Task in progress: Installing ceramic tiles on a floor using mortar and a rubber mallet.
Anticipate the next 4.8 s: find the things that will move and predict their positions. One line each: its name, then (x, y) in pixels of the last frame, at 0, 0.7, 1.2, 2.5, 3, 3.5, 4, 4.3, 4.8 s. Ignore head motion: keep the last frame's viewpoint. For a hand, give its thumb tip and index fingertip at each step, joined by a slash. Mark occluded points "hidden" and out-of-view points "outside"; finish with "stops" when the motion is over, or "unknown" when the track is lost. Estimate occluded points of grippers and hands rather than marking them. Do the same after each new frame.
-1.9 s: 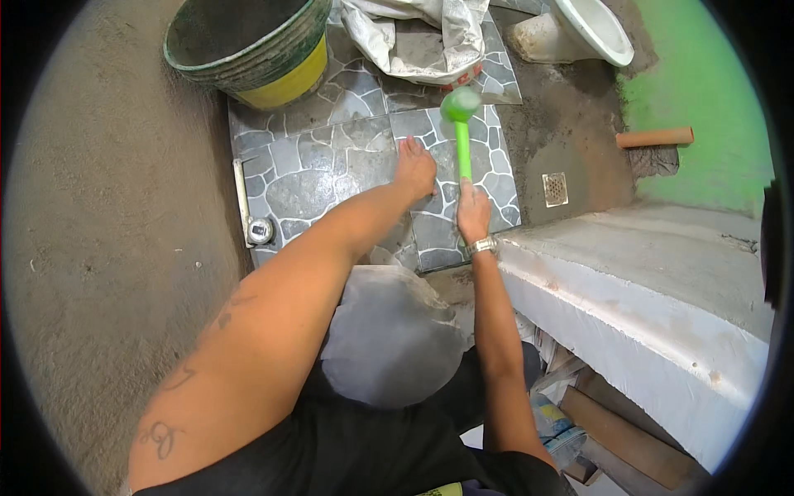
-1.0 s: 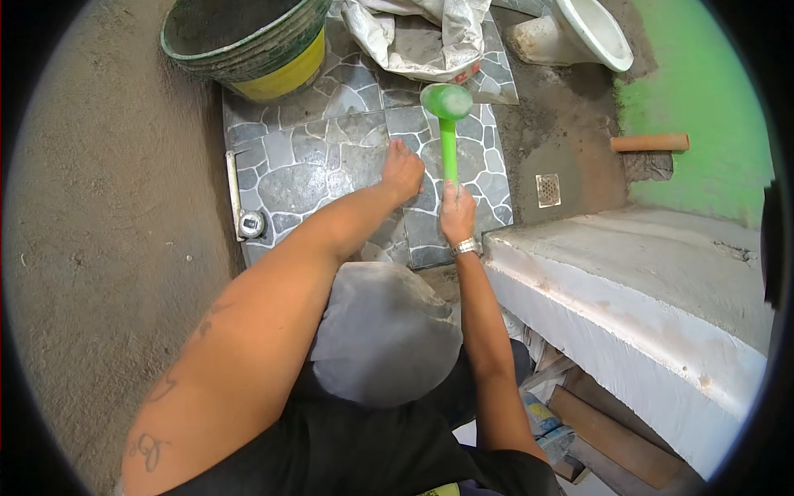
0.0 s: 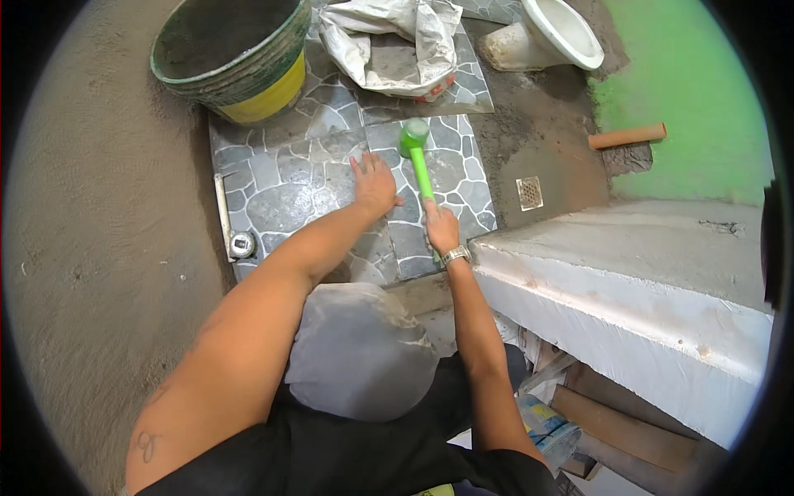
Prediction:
green rubber mallet: (417, 151) (411, 132) (398, 132) (429, 167) (412, 150) (409, 142) (389, 137) (391, 134) (416, 139)
left hand: (403, 198)/(383, 158) (401, 203)/(384, 167) (399, 196)/(387, 168) (377, 139)/(360, 126) (382, 142)/(361, 127) (386, 173)/(363, 163) (385, 172)/(365, 160) (383, 173)/(366, 162) (384, 169)/(378, 153)
right hand: (430, 197)/(432, 218) (418, 185)/(422, 199) (414, 177)/(420, 192) (422, 236)/(422, 250) (414, 205)/(414, 221) (419, 199)/(418, 218) (403, 183)/(408, 196) (406, 183)/(412, 199) (420, 192)/(422, 209)

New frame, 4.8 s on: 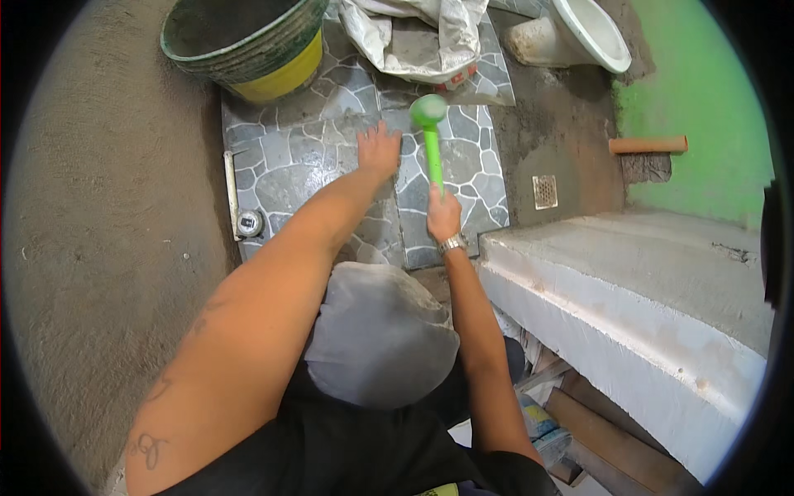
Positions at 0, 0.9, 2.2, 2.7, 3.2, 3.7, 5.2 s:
green rubber mallet: (431, 128) (420, 128) (430, 133) (418, 124) (410, 109) (429, 107) (428, 146)
left hand: (397, 156)/(392, 139) (398, 170)/(393, 163) (396, 174)/(396, 166) (398, 186)/(396, 168) (399, 183)/(399, 155) (400, 188)/(400, 175) (398, 197)/(395, 178)
right hand: (432, 182)/(433, 199) (432, 173)/(436, 189) (437, 190)/(438, 211) (427, 177)/(430, 191) (430, 167)/(434, 183) (437, 172)/(437, 191) (436, 208)/(436, 221)

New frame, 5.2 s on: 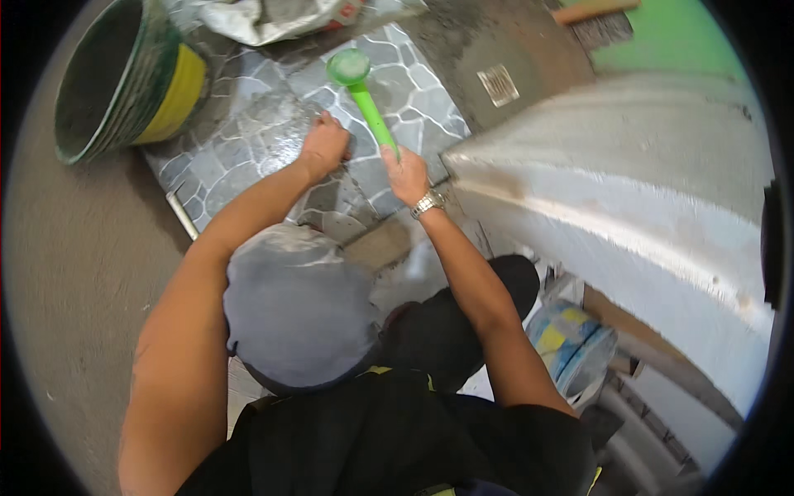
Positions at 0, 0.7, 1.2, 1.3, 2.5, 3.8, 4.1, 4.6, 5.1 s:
green rubber mallet: (357, 88) (424, 160) (427, 127) (418, 118) (436, 135) (446, 142) (444, 148) (436, 153) (438, 163)
left hand: (351, 150)/(341, 133) (365, 147)/(378, 101) (376, 145)/(380, 96) (377, 146)/(382, 97) (373, 145)/(387, 100) (374, 142)/(389, 99) (378, 143)/(392, 98) (375, 144)/(387, 99) (369, 148)/(374, 98)
right hand: (390, 147)/(398, 159) (436, 218)/(437, 234) (427, 187)/(424, 199) (424, 179)/(425, 191) (436, 202)/(434, 213) (440, 200)/(438, 210) (439, 204)/(439, 216) (437, 209)/(438, 220) (437, 222)/(437, 234)

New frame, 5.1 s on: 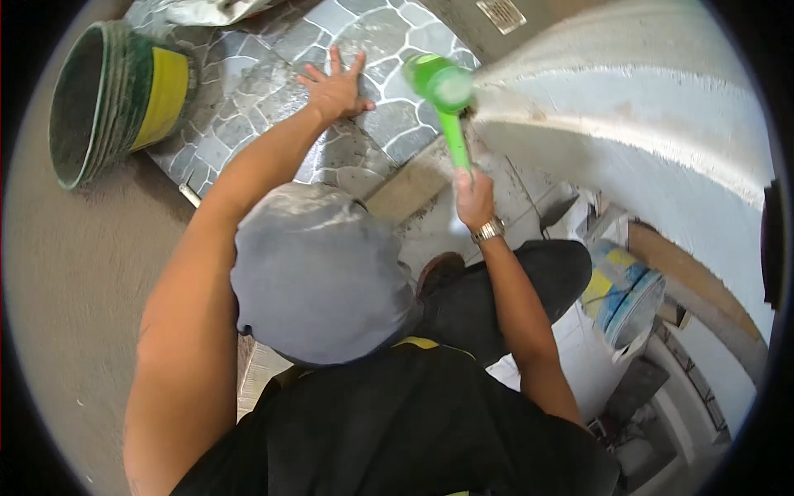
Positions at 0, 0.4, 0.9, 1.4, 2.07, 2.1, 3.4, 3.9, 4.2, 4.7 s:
green rubber mallet: (445, 102) (403, 119) (410, 78) (379, 57) (358, 13) (357, 19) (320, 24) (317, 27) (316, 23) (319, 37)
left hand: (370, 100)/(363, 50) (367, 103)/(361, 55) (359, 102)/(317, 67) (358, 100)/(320, 66) (353, 99)/(305, 58) (352, 99)/(304, 58) (349, 91)/(307, 59) unknown
right hand: (455, 164)/(459, 177) (440, 172)/(451, 186) (425, 139)/(431, 157) (409, 108)/(425, 127) (386, 80)/(400, 96) (382, 81)/(396, 95) (362, 76)/(376, 91) stops

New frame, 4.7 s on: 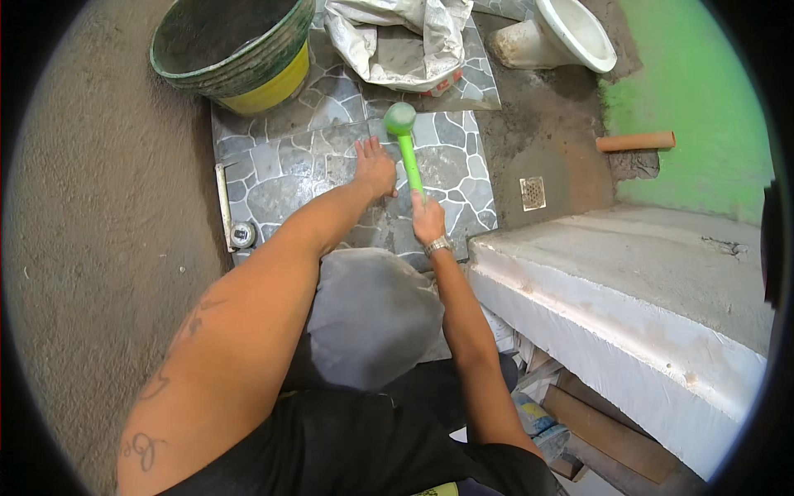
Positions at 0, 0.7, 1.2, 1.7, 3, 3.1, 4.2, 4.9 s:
green rubber mallet: (403, 135) (407, 124) (400, 128) (405, 142) (409, 134) (409, 137) (438, 320) (487, 355)
left hand: (392, 192)/(380, 145) (390, 189)/(382, 156) (388, 185)/(382, 159) (384, 177)/(381, 162) (372, 126)/(363, 112) (375, 112)/(365, 100) (243, 61)/(242, 62) (235, 48)/(238, 56)
right hand: (412, 189)/(416, 203) (414, 183)/(418, 199) (410, 186)/(416, 199) (418, 195)/(423, 209) (406, 196)/(411, 207) (414, 199)/(419, 206) (475, 355)/(482, 351) (491, 396)/(502, 400)

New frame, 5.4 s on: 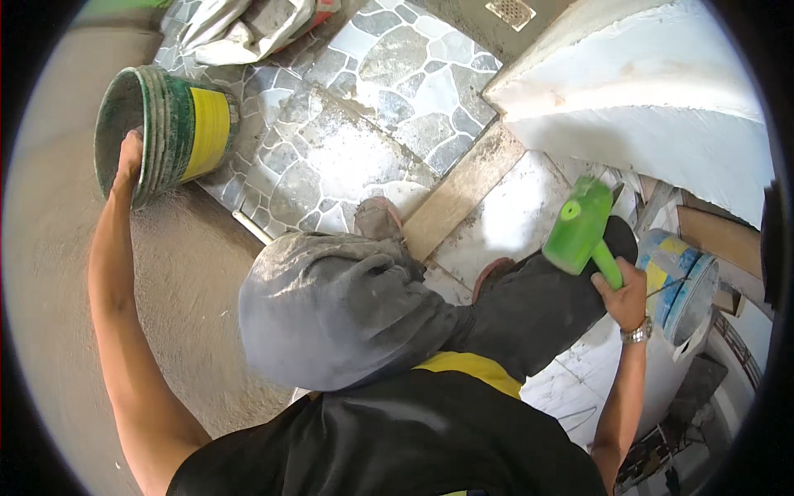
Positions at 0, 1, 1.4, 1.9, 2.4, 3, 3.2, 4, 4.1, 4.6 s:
green rubber mallet: (584, 233) (594, 259) (586, 231) (583, 244) (575, 241) (577, 242) (581, 240) (579, 249) stops
small blue sponge: hidden outside (344, 49) (281, 73) (337, 101) (247, 148) (298, 96) (355, 78) (408, 115) (443, 174)
left hand: (148, 128)/(150, 132) outside (325, 59)/(340, 41) (279, 76)/(276, 70) (323, 106)/(320, 99) (249, 140)/(244, 143) (294, 94)/(290, 95) (348, 79)/(347, 78) (395, 113)/(394, 109) (439, 163)/(446, 159)
right hand: (595, 275)/(613, 277) (597, 286)/(611, 296) (596, 260)/(608, 263) (595, 267)/(605, 270) (591, 261)/(602, 264) (595, 266)/(605, 268) (596, 263)/(606, 264) (597, 274)/(607, 276) stops

